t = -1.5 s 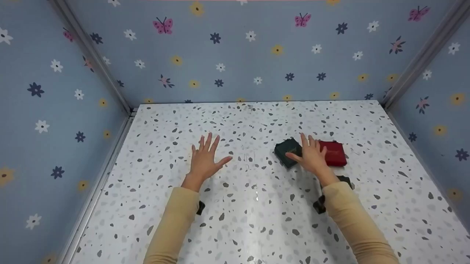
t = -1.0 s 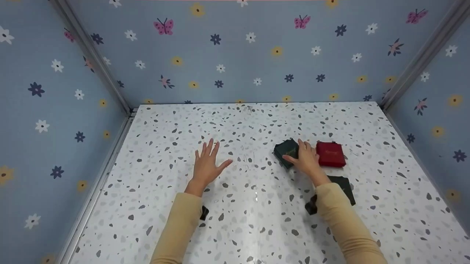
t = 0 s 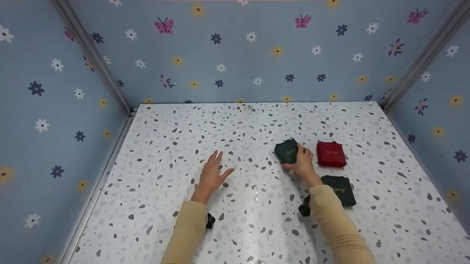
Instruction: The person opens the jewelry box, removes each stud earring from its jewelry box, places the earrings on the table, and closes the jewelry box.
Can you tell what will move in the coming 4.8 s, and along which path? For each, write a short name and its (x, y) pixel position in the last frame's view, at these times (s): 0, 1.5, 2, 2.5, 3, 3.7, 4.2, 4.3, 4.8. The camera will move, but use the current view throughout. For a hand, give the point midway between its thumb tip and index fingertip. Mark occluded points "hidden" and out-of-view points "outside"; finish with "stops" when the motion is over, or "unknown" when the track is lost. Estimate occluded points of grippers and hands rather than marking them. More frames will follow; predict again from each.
dark green jewelry box base: (287, 155) (285, 159) (280, 166) (275, 173) (268, 179) (261, 186) (259, 190) (259, 191) (257, 195)
dark green box lid with gold lettering: (287, 151) (287, 155) (282, 161) (277, 168) (271, 175) (264, 181) (262, 186) (261, 187) (259, 191)
left hand: (222, 157) (227, 163) (229, 167) (233, 171) (236, 174) (240, 179) (242, 183) (243, 184) (243, 187)
right hand: (285, 150) (285, 154) (280, 161) (275, 168) (269, 174) (262, 180) (259, 185) (258, 186) (256, 189)

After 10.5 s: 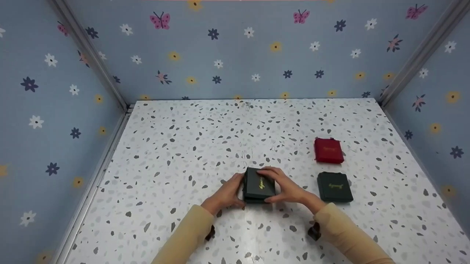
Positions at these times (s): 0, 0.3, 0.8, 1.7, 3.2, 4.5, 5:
dark green box lid with gold lettering: (261, 183) (265, 181) (277, 179) (288, 180) (285, 183) (292, 182) (292, 182)
right hand: (257, 182) (261, 181) (273, 178) (285, 180) (277, 179) (255, 183) (254, 185)

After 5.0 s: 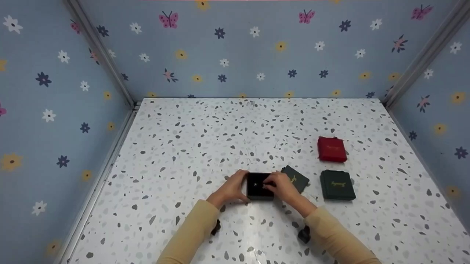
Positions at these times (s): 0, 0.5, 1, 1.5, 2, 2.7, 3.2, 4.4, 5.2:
small stud earring: (264, 185) (264, 184) (264, 184) (264, 184) (264, 184) (264, 184) (264, 183) (263, 175) (268, 155)
right hand: (258, 181) (258, 181) (259, 181) (258, 180) (259, 180) (258, 181) (258, 181) (258, 171) (263, 152)

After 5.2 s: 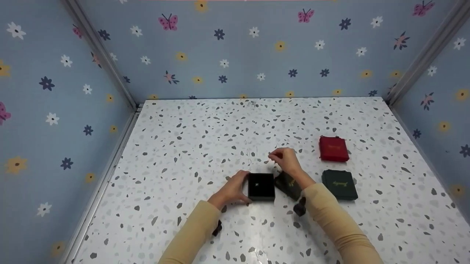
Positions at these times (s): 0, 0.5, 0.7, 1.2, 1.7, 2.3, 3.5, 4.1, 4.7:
right hand: (264, 153) (267, 148) (268, 148) (270, 148) (270, 146) (270, 144) (257, 153) (252, 170) (252, 179)

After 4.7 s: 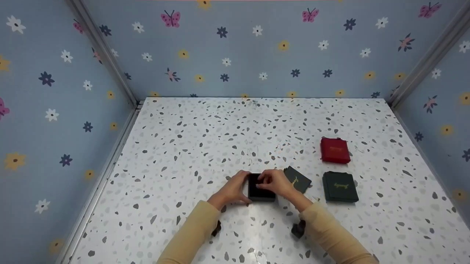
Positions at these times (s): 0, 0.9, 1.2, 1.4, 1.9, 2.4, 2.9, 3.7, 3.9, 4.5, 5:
small stud earring: (257, 186) (257, 185) (257, 186) (257, 185) (257, 185) (256, 183) (258, 176) (266, 163) (270, 160) (275, 160) (276, 161)
right hand: (252, 179) (252, 182) (252, 182) (252, 182) (252, 181) (252, 179) (255, 172) (263, 159) (266, 156) (272, 157) (273, 157)

